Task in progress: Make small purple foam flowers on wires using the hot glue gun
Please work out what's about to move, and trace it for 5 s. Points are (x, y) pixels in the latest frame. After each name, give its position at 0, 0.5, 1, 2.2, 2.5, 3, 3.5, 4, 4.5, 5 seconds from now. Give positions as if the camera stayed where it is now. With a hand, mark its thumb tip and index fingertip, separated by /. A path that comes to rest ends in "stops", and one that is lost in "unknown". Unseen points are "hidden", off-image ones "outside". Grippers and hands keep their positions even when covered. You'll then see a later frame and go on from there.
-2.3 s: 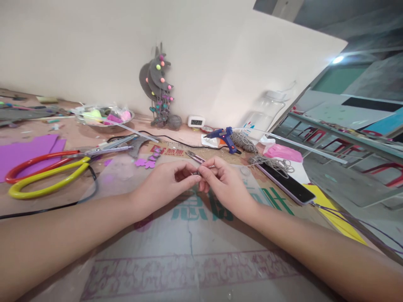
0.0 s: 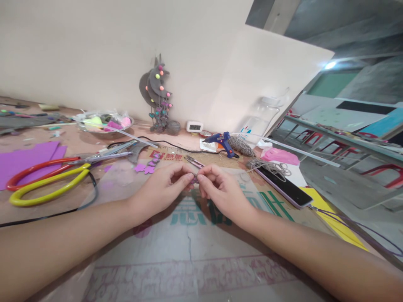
pink thread snips: (194, 162) (194, 162) (194, 162) (194, 162) (200, 165) (221, 156) (205, 175) (205, 179) (204, 181) (209, 172)
left hand: (193, 176)/(196, 182) (195, 180)/(196, 187) (195, 179)/(196, 184) (192, 175)/(194, 180) (193, 177)/(195, 182) (191, 175)/(192, 179) (191, 175)/(193, 180) (192, 176)/(192, 181) (191, 176)/(191, 182) (189, 170)/(189, 175)
right hand: (198, 177)/(199, 179) (198, 178)/(199, 180) (198, 177)/(198, 179) (209, 163)/(204, 154) (208, 171)/(202, 171) (225, 162)/(212, 156) (209, 178)/(197, 168) (206, 182)/(197, 173) (207, 182)/(197, 177) (212, 176)/(203, 166)

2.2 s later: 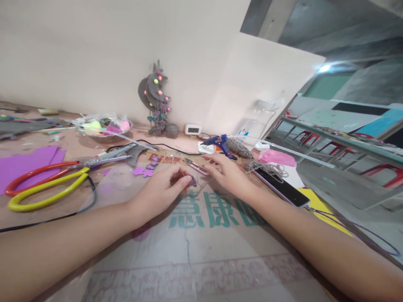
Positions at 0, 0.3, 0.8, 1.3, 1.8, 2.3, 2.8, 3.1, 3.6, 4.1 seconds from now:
pink thread snips: (196, 167) (196, 168) (217, 159) (201, 177) (201, 181) (200, 183) (204, 174) (203, 175) stops
right hand: (207, 166)/(202, 156) (206, 173)/(201, 174) (222, 164)/(209, 159) (207, 181)/(195, 171) (204, 185)/(195, 175) (205, 184)/(195, 180) (209, 178)/(201, 168) (208, 179)/(200, 170) stops

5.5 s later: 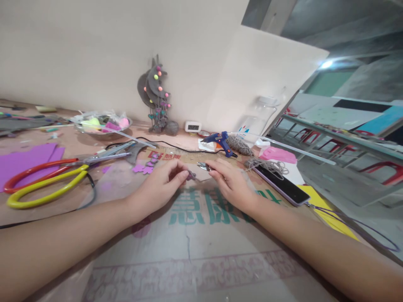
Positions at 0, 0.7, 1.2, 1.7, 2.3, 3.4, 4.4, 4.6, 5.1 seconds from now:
pink thread snips: (205, 167) (200, 175) (200, 177) (204, 169) (202, 172) (204, 171) (200, 176) (200, 176) (202, 173)
right hand: (210, 171)/(202, 164) (206, 179)/(196, 170) (205, 180)/(197, 172) (208, 175)/(200, 165) (208, 177)/(198, 167) (209, 175)/(200, 166) (206, 180)/(198, 173) (206, 179)/(199, 172) (209, 177)/(199, 169)

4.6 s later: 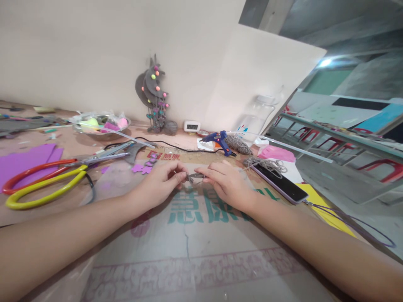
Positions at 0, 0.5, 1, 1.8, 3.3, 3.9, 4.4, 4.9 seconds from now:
pink thread snips: (198, 175) (200, 172) (199, 174) (203, 165) (201, 168) (206, 168) stops
blue hot glue gun: (217, 139) (217, 139) (217, 139) (217, 139) (217, 139) (217, 139) (217, 137) (227, 132)
small white paper sheet: (205, 145) (205, 145) (205, 145) (205, 145) (205, 145) (205, 145) (205, 145) (208, 137)
left hand: (186, 174)/(185, 180) (186, 172)/(185, 179) (184, 173)/(185, 179) (185, 172)/(186, 178) (192, 176)/(188, 188) (191, 176)/(189, 185) (192, 175)/(188, 182) (190, 174)/(186, 182)
right hand: (205, 178)/(197, 171) (207, 176)/(198, 168) (206, 178)/(197, 170) (208, 171)/(200, 163) (206, 170)/(206, 181) (225, 149)/(226, 154) (221, 145)/(221, 141) (221, 141)/(223, 147)

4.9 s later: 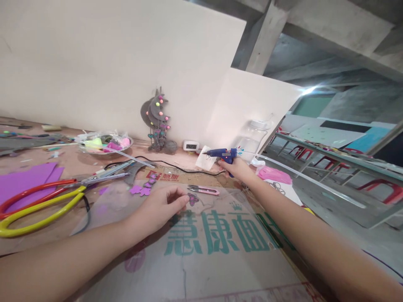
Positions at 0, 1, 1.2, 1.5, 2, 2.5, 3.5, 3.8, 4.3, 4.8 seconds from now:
small purple foam flower with twine: (192, 199) (187, 198) (186, 197) (187, 198) (187, 198) (186, 198) (186, 198) (185, 194) (187, 198) (188, 198)
blue hot glue gun: (224, 155) (225, 209) (222, 208) (220, 207) (220, 207) (220, 208) (219, 208) (222, 209) (223, 155) (212, 160)
small white paper sheet: (206, 159) (195, 165) stops
left hand: (189, 198)/(184, 207) (182, 199)/(180, 204) (182, 198)/(180, 204) (182, 200)/(180, 205) (183, 200)/(180, 206) (183, 200)/(180, 205) (181, 200)/(179, 205) (180, 195)/(178, 201) (183, 198)/(180, 204) (182, 198)/(181, 203)
right hand: (219, 163)/(220, 168) (214, 216)/(219, 214) (213, 216)/(217, 213) (213, 214)/(211, 205) unknown

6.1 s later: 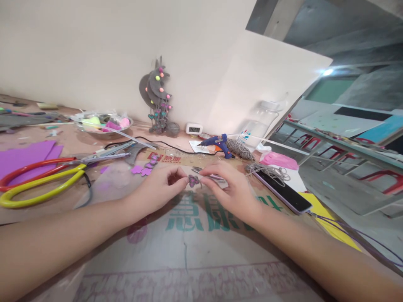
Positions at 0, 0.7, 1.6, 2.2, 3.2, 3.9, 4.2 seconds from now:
small purple foam flower with twine: (193, 180) (194, 183) (194, 185) (193, 179) (196, 176) (178, 160) (179, 161)
left hand: (187, 181)/(185, 187) (188, 183)/(187, 190) (190, 185)/(188, 191) (188, 179)/(186, 187) (190, 174)/(188, 183) (179, 162)/(175, 172) (180, 163)/(177, 173)
right hand: (204, 177)/(202, 176) (198, 179)/(195, 184) (196, 181)/(197, 185) (198, 177)/(198, 181) (203, 175)/(202, 181) (202, 191)/(194, 185) (194, 242)/(171, 221)

